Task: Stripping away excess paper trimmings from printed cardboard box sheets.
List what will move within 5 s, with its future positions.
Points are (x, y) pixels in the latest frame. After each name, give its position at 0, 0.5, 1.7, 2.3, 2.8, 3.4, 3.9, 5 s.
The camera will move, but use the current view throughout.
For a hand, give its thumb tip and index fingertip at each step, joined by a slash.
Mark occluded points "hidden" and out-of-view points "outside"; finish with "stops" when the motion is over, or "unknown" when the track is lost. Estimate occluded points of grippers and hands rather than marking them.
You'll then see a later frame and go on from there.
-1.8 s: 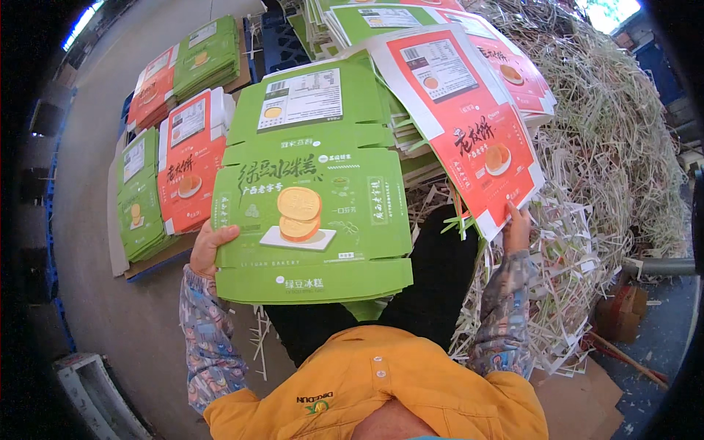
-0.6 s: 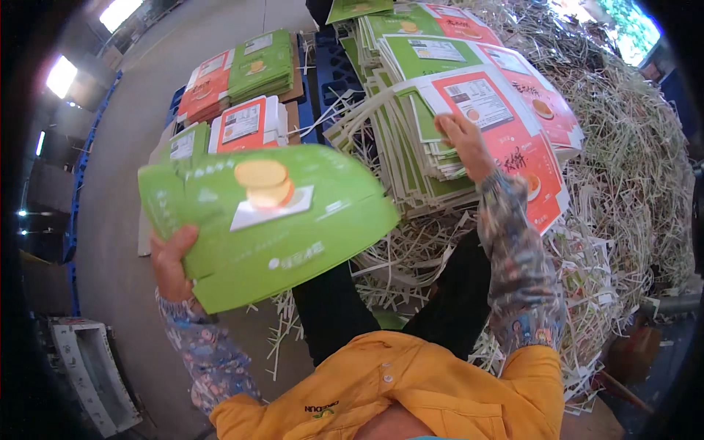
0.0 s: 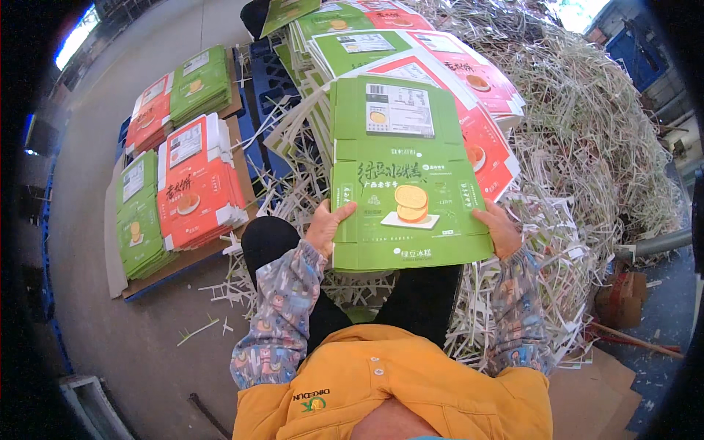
green printed box sheets: (403, 170) (434, 136) (431, 136) (421, 183) (420, 180) (429, 180) (425, 179) (421, 188)
thin green and white trimming strip: hidden hidden hidden (379, 213) (375, 188) (376, 177) (293, 153) hidden
left hand: (352, 206)/(351, 200) (403, 196)/(405, 177) (413, 189)/(429, 183) (392, 210)/(388, 200) (376, 157)/(375, 161) (380, 152)/(371, 150) (293, 138)/(285, 136) (361, 274)/(372, 264)
right hand: (475, 210)/(468, 199) (546, 188)/(538, 146) (521, 183)/(528, 128) (497, 230)/(501, 211) (490, 234)/(494, 210) (487, 237)/(493, 213) (484, 236)/(490, 214) (482, 240)/(485, 223)

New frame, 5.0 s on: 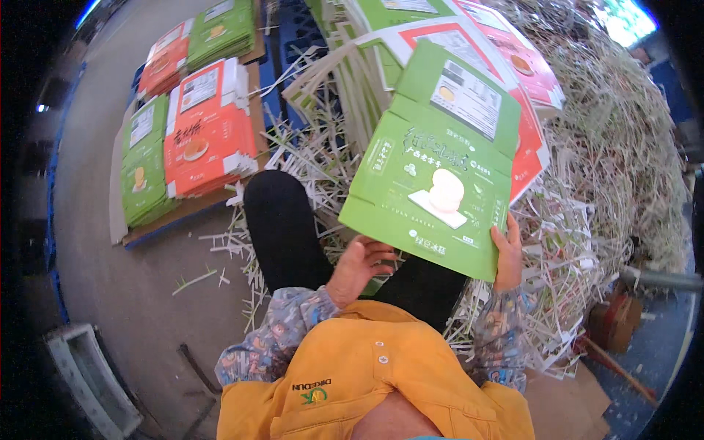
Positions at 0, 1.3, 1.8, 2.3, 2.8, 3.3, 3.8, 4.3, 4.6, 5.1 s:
green printed box sheets: (442, 159) (205, 163) (145, 164) (80, 166) (152, 153) stops
red printed box sheets: (512, 110) (512, 110) (512, 110) (512, 110) (512, 110) (512, 110) (495, 106) (497, 109) (485, 128) (477, 130)
bunch of long white trimming strips: hidden hidden hidden hidden hidden hidden hidden (503, 229) (460, 266) (441, 281)
bunch of branched green trimmings: hidden hidden hidden hidden hidden hidden (500, 201) (482, 189) (417, 196) (416, 201)
bunch of green and white edge trimmings: hidden hidden hidden hidden hidden hidden hidden (364, 49) (386, 43) (376, 46)
left hand: (363, 240)/(377, 231) (220, 203)/(215, 200) (140, 192)/(130, 187) (50, 176)/(48, 170) (159, 190)/(156, 194) (163, 198)/(151, 210) (221, 119)/(217, 109) (441, 153)/(442, 155) (448, 166)/(451, 162) (379, 191)/(420, 185)
right hand: (497, 228)/(503, 211) (292, 164)/(290, 155) (353, 158)/(350, 157) (370, 181)/(367, 182) (386, 201)/(386, 201) (443, 192)/(443, 184) (545, 187)/(535, 189) (543, 188)/(539, 179) (517, 219)/(514, 210) (549, 197)/(544, 197)

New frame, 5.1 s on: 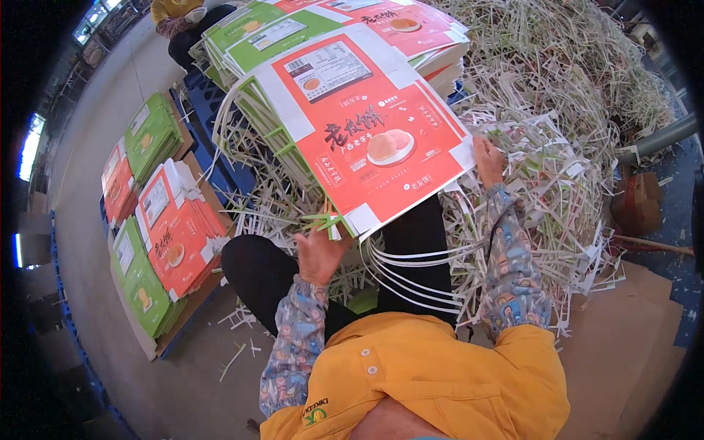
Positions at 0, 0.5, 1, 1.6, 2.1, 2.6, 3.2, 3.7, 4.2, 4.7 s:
red printed box sheets: (361, 123) (361, 116) (359, 122) (365, 126) (371, 128) (371, 131) (372, 120) (386, 129) (384, 135) (391, 131)
bunch of long white trimming strips: (412, 269) (416, 272) (410, 274) (417, 278) (399, 277) (403, 276) (500, 242) (514, 190) hidden hidden
bunch of branched green trimmings: (328, 220) (335, 210) (320, 206) (332, 218) (350, 223) (361, 229) (354, 224) (346, 231) (369, 228) (341, 214)
bunch of green and white edge trimmings: (233, 115) (237, 108) (238, 115) (239, 117) (243, 116) (248, 120) (249, 121) (256, 107) (253, 121) (249, 131)
left hand: (289, 230)/(327, 204) (366, 204)/(371, 202) (326, 205)/(316, 188) (270, 177)/(288, 174) (372, 190)/(372, 181) (384, 199)/(382, 183) (377, 191)/(377, 171) (374, 201)/(375, 175) (368, 192)/(384, 187) (336, 221)/(334, 220)
right hand: (476, 137)/(475, 139) (474, 144)/(472, 145) (471, 143)/(475, 142) (478, 149)/(481, 142) (460, 163)/(453, 159) (463, 168)/(451, 170) (506, 176)/(498, 191) (524, 153)/(532, 148) (445, 179)/(441, 170) (460, 173)/(458, 163)

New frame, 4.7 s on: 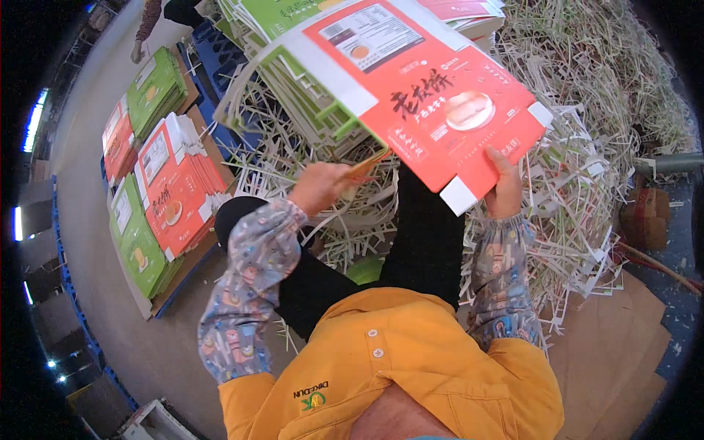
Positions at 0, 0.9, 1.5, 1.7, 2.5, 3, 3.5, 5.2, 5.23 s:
red printed box sheets: (424, 93) (437, 100) (439, 115) (434, 114) (433, 124) (408, 145) (402, 148) (386, 125) (386, 125)
bunch of green and white edge trimmings: (264, 77) (284, 87) (257, 94) (268, 87) (153, 83) hidden hidden hidden hidden
bunch of wide white edge trimmings: hidden hidden (330, 36) (322, 36) outside (292, 63) (296, 62) (332, 6) (332, 6)
left hand: (351, 181)/(349, 180) (372, 129)/(378, 137) (245, 89)/(240, 85) (267, 79)/(252, 60) outside (330, 129)/(343, 128) (328, 126)/(335, 117) (330, 142)/(330, 131) (330, 141)/(330, 131)
right hand: (491, 149)/(488, 138) (509, 160)/(505, 149) (525, 172)/(519, 160) (522, 176)/(515, 164) (527, 202)/(515, 182) (477, 230)/(471, 216) (484, 83)/(485, 80) outside outside

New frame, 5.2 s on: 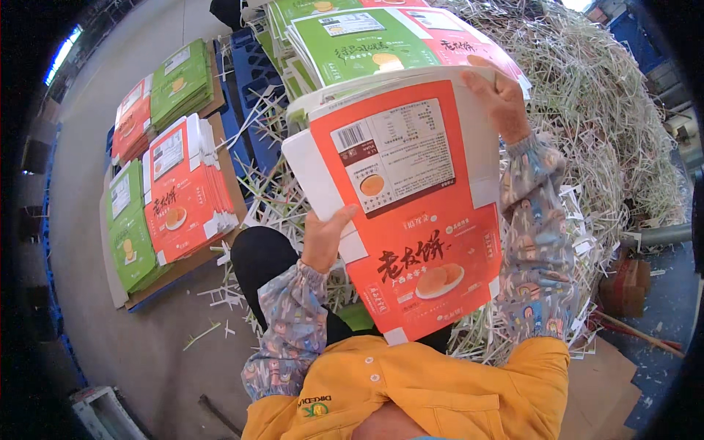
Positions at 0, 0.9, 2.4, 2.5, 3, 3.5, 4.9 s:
red printed box sheets: (409, 209) (406, 213) (401, 215) (409, 217) (385, 232) (390, 220) (256, 121)
bunch of wide white edge trimmings: (385, 77) (402, 80) (486, 90) (499, 88) (516, 65) hidden hidden
left hand: (353, 209)/(353, 198) (350, 216)/(348, 201) (342, 212)/(340, 191) (349, 213)/(347, 191) (292, 248)/(295, 213) (319, 231)/(313, 200) (244, 278)/(225, 266)
right hand: (463, 76)/(459, 78) (472, 64)/(464, 62) (520, 102)/(527, 103) (528, 92)/(536, 90) (563, 108)/(567, 103) (473, 113)/(456, 116) outside

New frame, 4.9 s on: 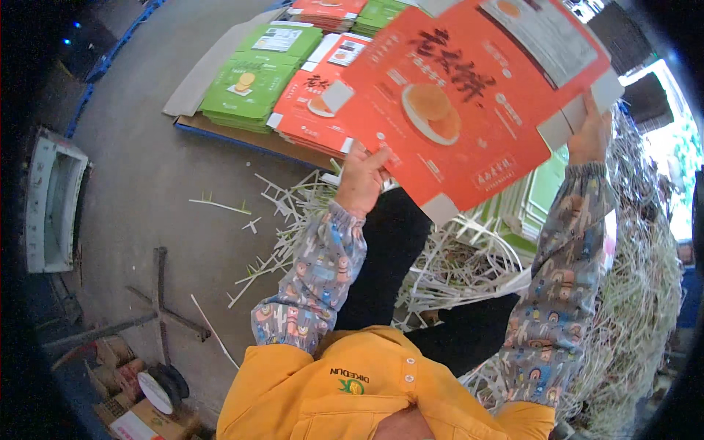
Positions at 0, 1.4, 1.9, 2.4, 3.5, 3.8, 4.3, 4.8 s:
red printed box sheets: (468, 93) (370, 94) stops
green and red uncut printed sheets: (549, 144) (549, 144) (549, 144) (592, 191) (595, 193) (593, 186) stops
left hand: (387, 147)/(382, 132) (465, 130)/(465, 120) (535, 217)/(538, 213) (538, 213)/(540, 208) (541, 234)/(545, 231) (530, 219)/(532, 214) (541, 218)/(546, 213) (535, 222)/(536, 217)
right hand: (587, 90)/(592, 94) (492, 280)/(500, 262) (547, 276)/(547, 269) (546, 220)/(562, 206) (559, 236)/(563, 216) (561, 222)/(564, 205) (553, 226)/(563, 205) (568, 219)/(572, 203)

